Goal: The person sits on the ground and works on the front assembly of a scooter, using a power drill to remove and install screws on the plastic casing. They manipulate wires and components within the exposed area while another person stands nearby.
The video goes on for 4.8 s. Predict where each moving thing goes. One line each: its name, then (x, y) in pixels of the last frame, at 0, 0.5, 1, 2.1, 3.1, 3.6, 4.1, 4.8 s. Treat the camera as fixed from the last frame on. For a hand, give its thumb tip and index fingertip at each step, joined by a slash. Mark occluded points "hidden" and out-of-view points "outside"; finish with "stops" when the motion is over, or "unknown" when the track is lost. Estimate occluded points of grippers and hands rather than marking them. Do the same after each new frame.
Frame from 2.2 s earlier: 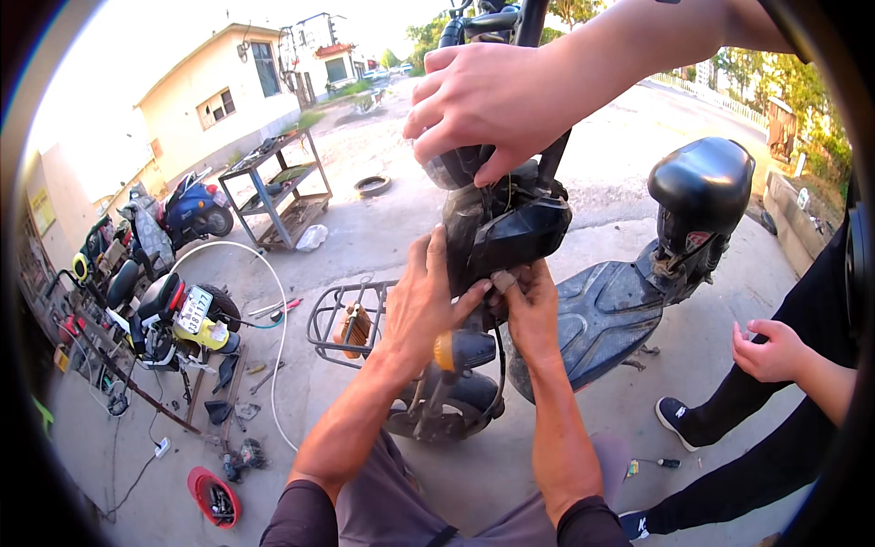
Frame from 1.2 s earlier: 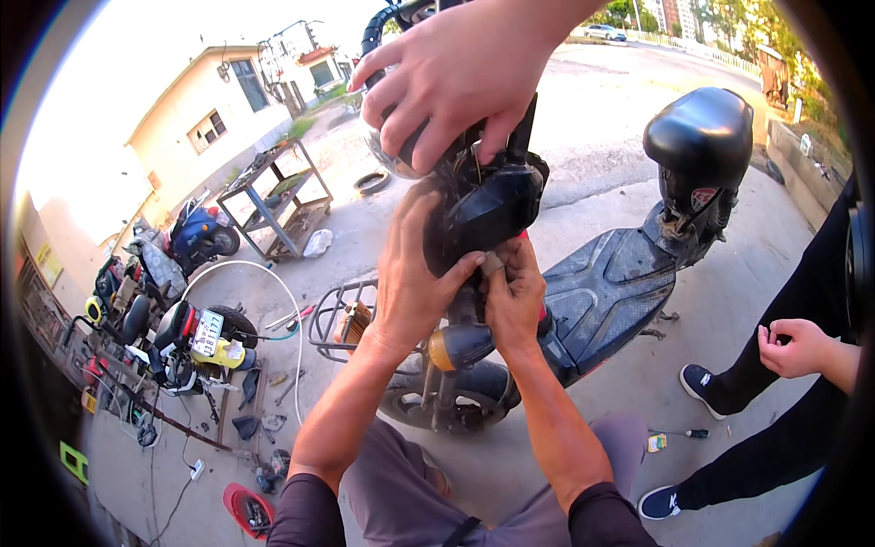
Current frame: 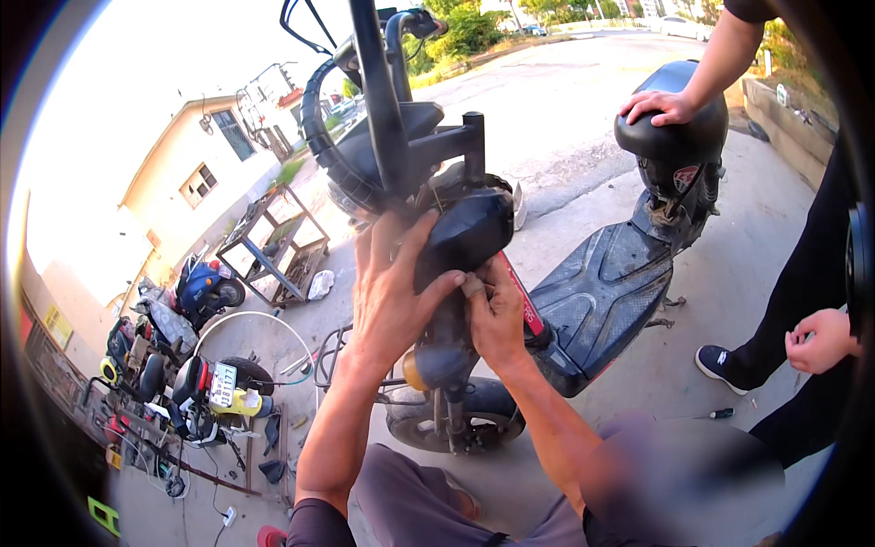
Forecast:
black plastic scooter front casing with turn signal: (440, 257) (429, 257) (420, 248) (409, 240) (403, 247) (379, 247) (365, 251) (374, 244)
left hand: (457, 281)/(429, 213) (437, 276)/(389, 224) (416, 269)/(378, 223) (400, 247)/(345, 208) (384, 252)/(329, 220) (363, 283)/(345, 260) (359, 288)/(348, 273) (408, 312)/(385, 302)
right hand: (463, 276)/(470, 263) (475, 312)/(483, 308) (475, 328)/(474, 321) (444, 335)/(450, 329) (436, 342)/(446, 326) (440, 332)/(452, 314) (426, 346)/(440, 313) (443, 352)/(454, 319)

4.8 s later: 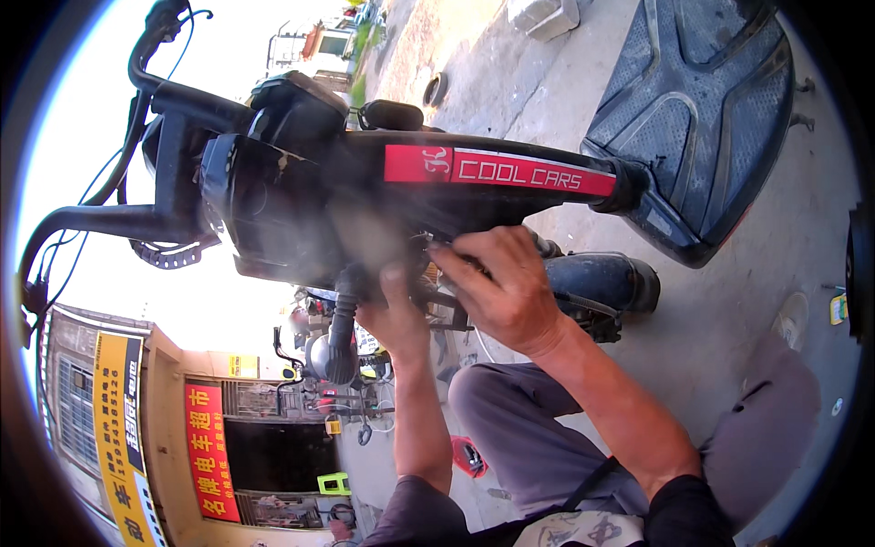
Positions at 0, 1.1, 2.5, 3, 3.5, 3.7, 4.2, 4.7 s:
black plastic scooter front casing with turn signal: (294, 226) (309, 214) (345, 203) (350, 191) (354, 192) (349, 197) (343, 210) (345, 197)
left hand: (385, 261)/(379, 245) (390, 249)/(375, 246) (428, 238)/(380, 240) (435, 225)/(381, 236) (431, 236)/(376, 236) (432, 237)/(373, 238) (442, 231)/(376, 240) (441, 232)/(379, 235)
right hand: (459, 282)/(437, 247) (464, 276)/(455, 251) (431, 222)/(408, 152) (370, 178)/(270, 81) (378, 176)/(264, 61) (370, 181)/(257, 77) (260, 191)/(245, 103) (251, 125)/(226, 61)

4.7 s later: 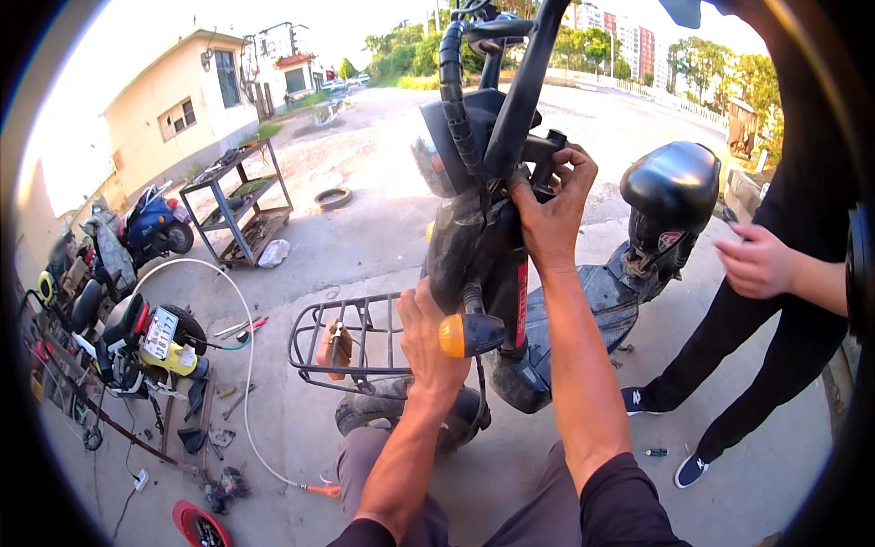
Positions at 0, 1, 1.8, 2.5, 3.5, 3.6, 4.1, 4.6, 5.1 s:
left hand: (464, 308)/(428, 279) (469, 311)/(428, 278) (471, 310)/(435, 280) (470, 309)/(432, 278) (443, 301)/(415, 279) (447, 301)/(415, 275) (451, 295)/(426, 278) stops
right hand: (511, 175)/(552, 157) (491, 190)/(532, 132) (487, 181)/(524, 138) (524, 258)/(569, 229) (467, 261)/(550, 212) (468, 260)/(554, 213) (469, 254)/(545, 205) (473, 266)/(539, 205) (469, 260)/(545, 210)

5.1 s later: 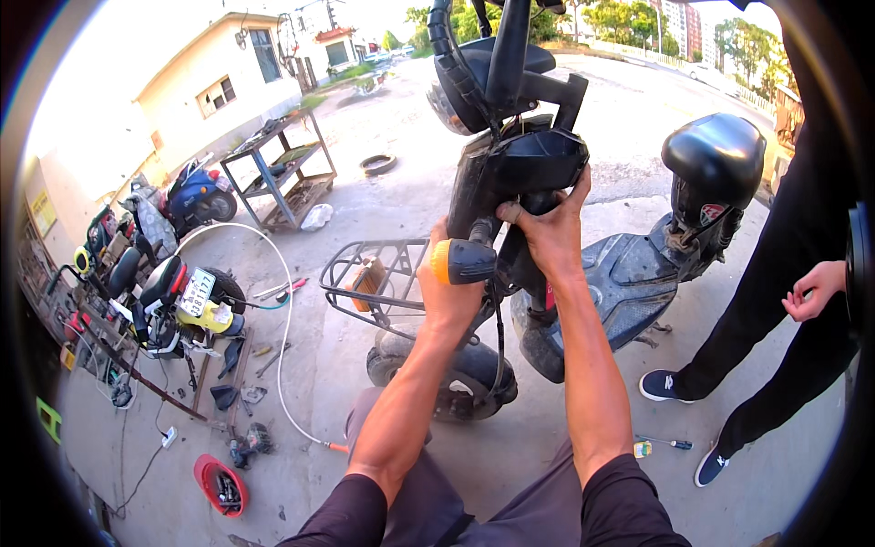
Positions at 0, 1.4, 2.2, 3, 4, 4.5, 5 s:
black plastic scooter front casing with turn signal: (489, 185) (490, 184) (493, 184) (469, 159) (479, 170) (496, 186) (495, 182)
left hand: (484, 243)/(454, 218) (502, 248)/(459, 212) (497, 234)/(450, 208) (457, 218)/(435, 209) (487, 233)/(448, 207) (500, 236)/(455, 204) (498, 236)/(450, 202)
right hand: (497, 209)/(578, 164) (499, 210)/(575, 163) (503, 211)/(576, 166) (344, 382)/(355, 366) (569, 304)/(562, 302) (567, 307)/(565, 310) (571, 293)/(571, 294)

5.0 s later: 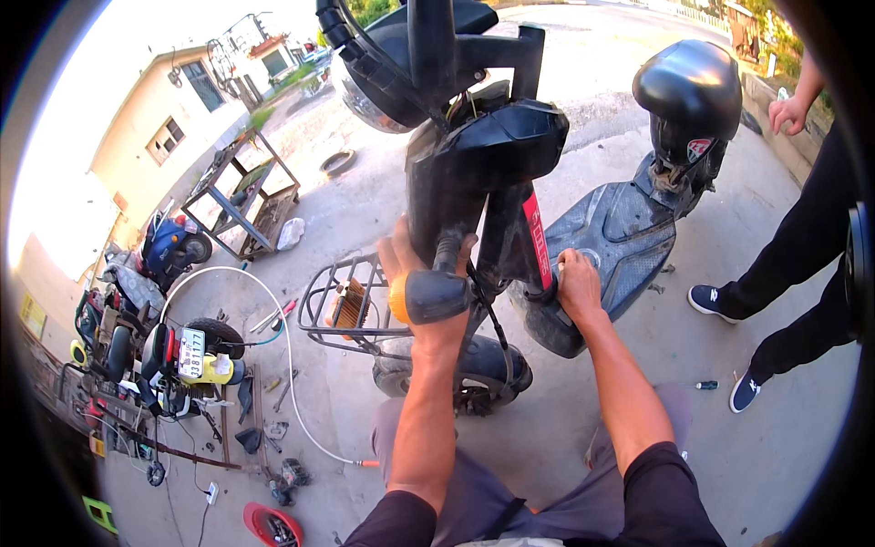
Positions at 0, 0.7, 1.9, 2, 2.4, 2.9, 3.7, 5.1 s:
black plastic scooter front casing with turn signal: (451, 178) (414, 155) (443, 188) (442, 190) (445, 187) stops
left hand: (469, 240)/(404, 215) (430, 228)/(389, 222) (453, 250)/(395, 225) (453, 250)/(395, 224) (456, 252)/(396, 225) (452, 250)/(400, 224) (464, 250)/(400, 234) (443, 269)/(445, 253)
right hand: (564, 265)/(564, 266) (487, 310)/(487, 300) (455, 237)/(455, 227) (456, 238)/(456, 228) (456, 238)/(457, 229) (459, 235)/(464, 229) (478, 245)/(479, 243) (478, 269)/(474, 269)

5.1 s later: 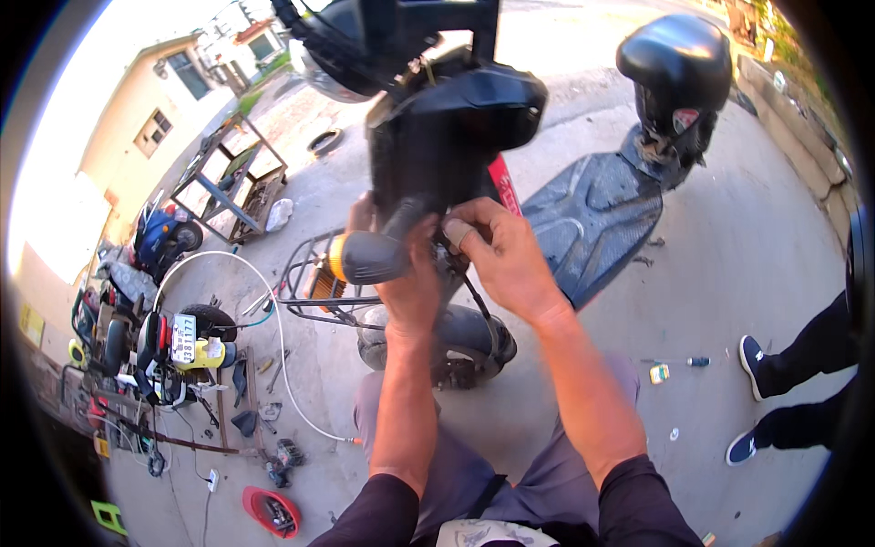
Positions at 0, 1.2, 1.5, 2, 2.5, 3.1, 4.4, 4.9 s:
black plastic scooter front casing with turn signal: (424, 148) (357, 150) (376, 150) (409, 152) (417, 150) stops
long screwdriver with dark green handle: (688, 361) (683, 389) (676, 390) (646, 324) (583, 299) (575, 290) (567, 278) (564, 282)
left hand: (421, 229)/(421, 213) (382, 235)/(378, 227) (392, 236)/(396, 223) (420, 224)/(423, 215) (420, 225)/(416, 207) (417, 227)/(394, 194) (418, 228)/(367, 192) (421, 228)/(377, 189)
right hand: (451, 225)/(450, 226) (696, 389)/(701, 376) (682, 402)/(686, 393) (658, 366)/(666, 338) (613, 329)/(617, 308) (609, 316)/(610, 294) (607, 276)/(592, 278) (602, 278)/(586, 282)

